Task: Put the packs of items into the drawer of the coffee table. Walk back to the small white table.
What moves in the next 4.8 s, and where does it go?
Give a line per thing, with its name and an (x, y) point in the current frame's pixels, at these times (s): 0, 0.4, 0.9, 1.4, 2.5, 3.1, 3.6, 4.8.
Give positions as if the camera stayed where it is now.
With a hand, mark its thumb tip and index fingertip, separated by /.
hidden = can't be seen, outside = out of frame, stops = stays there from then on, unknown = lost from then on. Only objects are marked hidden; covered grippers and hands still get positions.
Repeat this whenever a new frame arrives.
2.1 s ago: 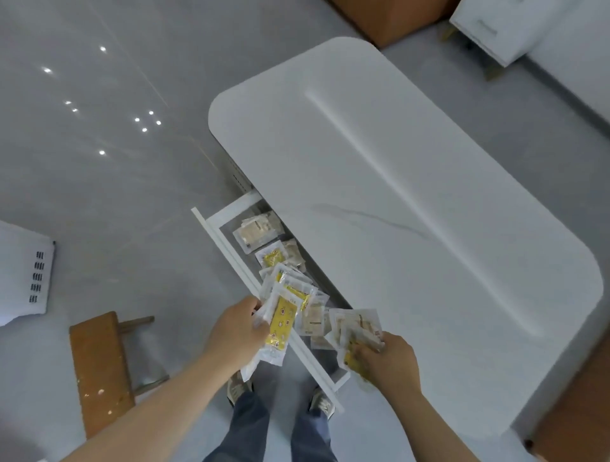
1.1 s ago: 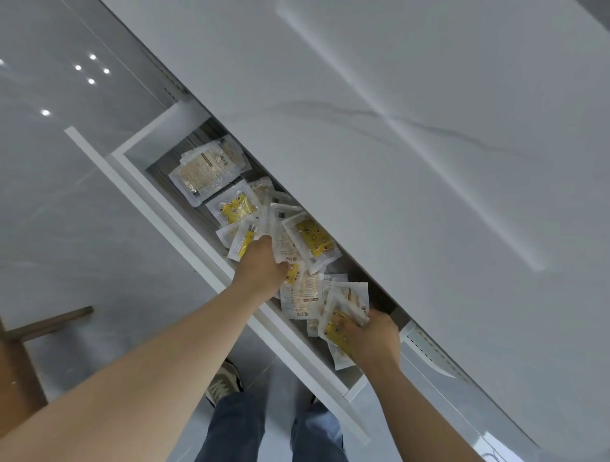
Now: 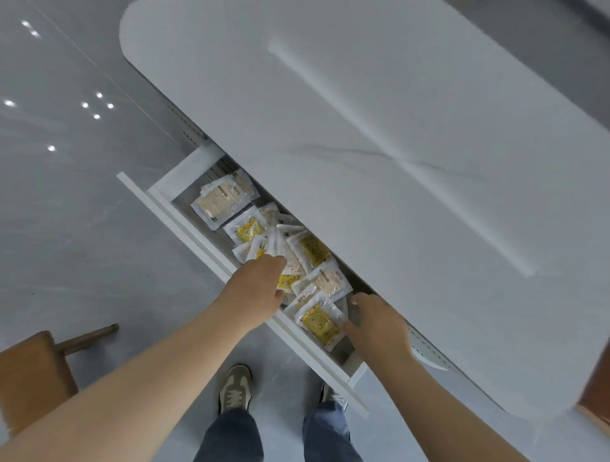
left hand: (282, 284)/(283, 264) (358, 312)/(370, 251) unknown
right hand: (350, 316)/(352, 304) (600, 381)/(599, 273) unknown

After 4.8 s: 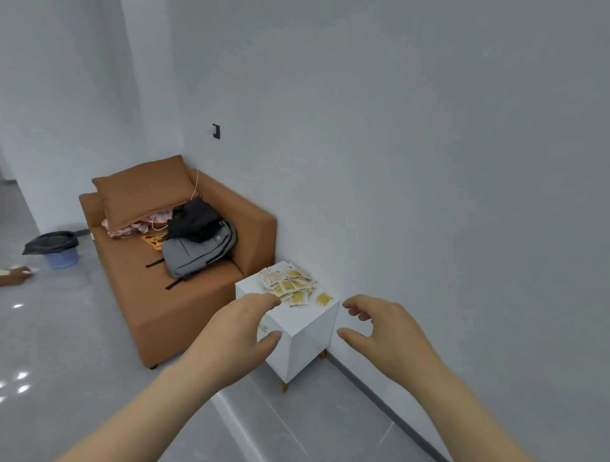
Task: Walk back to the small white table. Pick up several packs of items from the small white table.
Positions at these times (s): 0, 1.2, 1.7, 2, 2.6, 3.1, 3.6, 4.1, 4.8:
bunch of white packets with barcode: (277, 282) (277, 282) (277, 282) (277, 282) (277, 282) (277, 281) (274, 278) (271, 272) (278, 230)
bunch of yellow and white packets: (295, 274) (295, 274) (295, 274) (295, 274) (295, 274) (296, 275) (297, 277) (299, 270) (296, 228)
left hand: (283, 325)/(285, 289) (249, 231)/(251, 227) (263, 231)/(265, 230) (267, 238)/(268, 238) (270, 267)/(267, 266) (277, 278)/(271, 272) (273, 276)/(269, 270) (271, 271)/(269, 267) (276, 229)/(272, 226)
right hand: (340, 327)/(342, 300) (280, 241)/(285, 239) (293, 239)/(297, 239) (295, 246)/(299, 246) (291, 267)/(299, 261) (287, 276)/(297, 266) (291, 277)/(298, 267) (302, 263)/(301, 257) (299, 226)/(294, 221)

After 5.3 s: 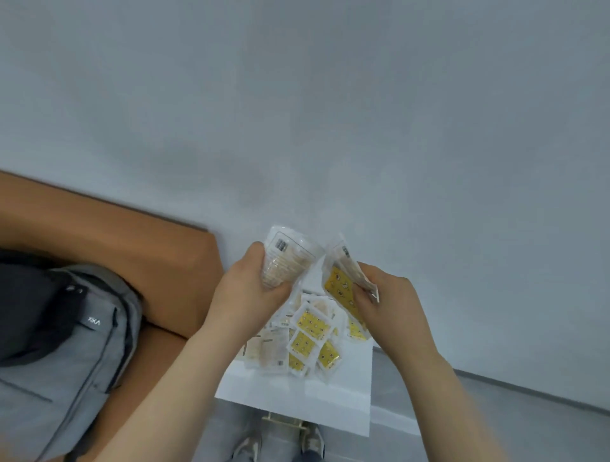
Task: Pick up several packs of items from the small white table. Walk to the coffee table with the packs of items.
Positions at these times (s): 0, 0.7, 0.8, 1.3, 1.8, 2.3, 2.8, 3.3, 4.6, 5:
bunch of white packets with barcode: (287, 259) (548, 362) outside hidden hidden hidden hidden hidden hidden hidden
bunch of yellow and white packets: (347, 279) outside outside hidden hidden hidden hidden hidden hidden hidden
left hand: (287, 277)/(268, 267) (537, 384)/(521, 348) outside unknown
right hand: (361, 283)/(357, 295) outside outside unknown

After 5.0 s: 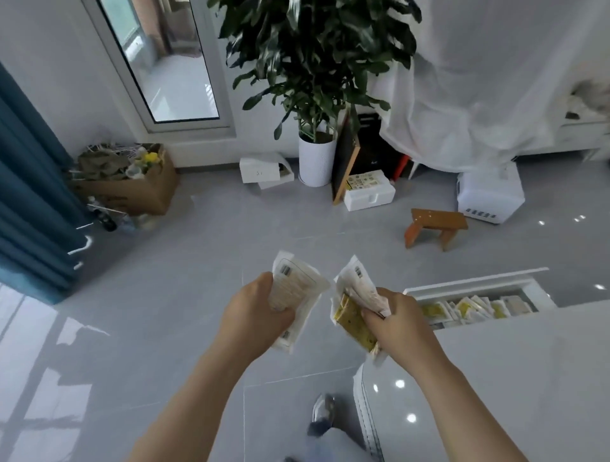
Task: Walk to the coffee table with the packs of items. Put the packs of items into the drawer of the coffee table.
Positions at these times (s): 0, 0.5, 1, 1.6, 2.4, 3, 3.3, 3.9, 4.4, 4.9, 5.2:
bunch of white packets with barcode: (295, 294) (350, 219) (382, 171) (443, 168) (496, 164) (525, 207) (516, 228) (494, 272) (477, 295) (474, 302) (474, 303)
bunch of yellow and white packets: (357, 307) (401, 242) (412, 202) (458, 204) (481, 196) (498, 234) (495, 251) (478, 288) (454, 316) (450, 322) (444, 320)
left hand: (285, 308)/(275, 298) (343, 222)/(335, 214) (376, 171)/(373, 162) (438, 165)/(441, 162) (489, 159)/(496, 162) (521, 200)/(527, 199) (518, 219)/(523, 223) (498, 266)/(501, 270) (480, 292)/(485, 292) (475, 297)/(480, 300) (473, 298)/(479, 302)
right hand: (366, 302)/(370, 319) (410, 246)/(412, 244) (420, 208)/(419, 201) (462, 207)/(461, 202) (484, 193)/(481, 193) (498, 237)/(497, 227) (494, 253)/(492, 244) (471, 291)/(477, 281) (448, 312)/(453, 316) (445, 315)/(444, 319) (438, 310)/(438, 313)

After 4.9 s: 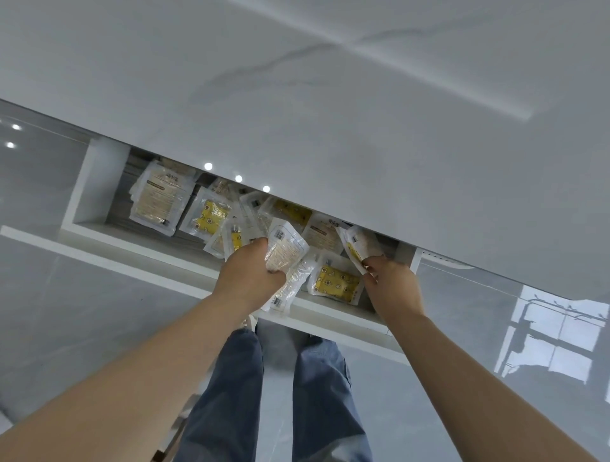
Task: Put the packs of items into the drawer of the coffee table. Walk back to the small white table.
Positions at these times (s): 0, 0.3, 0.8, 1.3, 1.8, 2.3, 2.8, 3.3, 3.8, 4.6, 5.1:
bunch of white packets with barcode: (286, 257) (289, 257) (328, 266) (349, 251) (354, 268) outside hidden hidden hidden hidden hidden
bunch of yellow and white packets: (358, 250) (359, 259) (374, 269) (374, 269) (374, 269) (374, 269) (374, 269) hidden hidden hidden hidden
left hand: (283, 267)/(270, 255) (287, 268)/(277, 253) (330, 275)/(322, 263) (355, 268)/(345, 258) (360, 299)/(353, 278) (551, 421)/(561, 331) unknown
right hand: (369, 269)/(363, 261) (367, 283)/(358, 278) (397, 295)/(393, 286) (420, 303)/(418, 284) (437, 320)/(436, 295) outside unknown

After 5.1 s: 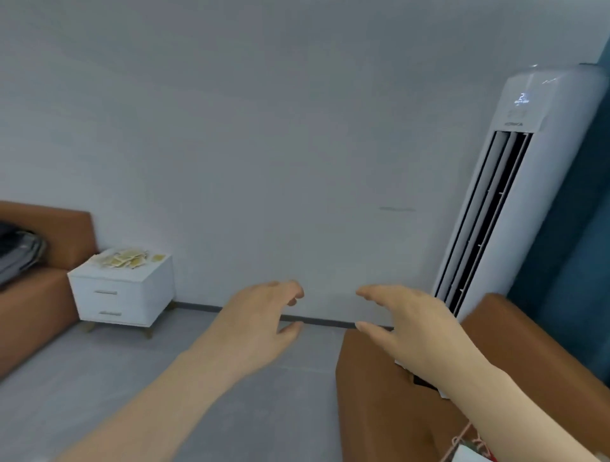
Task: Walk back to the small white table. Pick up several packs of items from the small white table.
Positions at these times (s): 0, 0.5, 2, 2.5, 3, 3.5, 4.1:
left hand: (303, 319)/(305, 294) (279, 232)/(278, 219) (191, 196)/(188, 192) (143, 194)/(141, 191) (120, 198)/(118, 196) (116, 211)/(112, 209) (113, 243)/(106, 241)
right hand: (357, 314)/(351, 277) (304, 227)/(299, 211) (209, 193)/(203, 189) (164, 193)/(160, 190) (144, 197)/(140, 195) (138, 209)/(134, 207) (131, 238)/(130, 237)

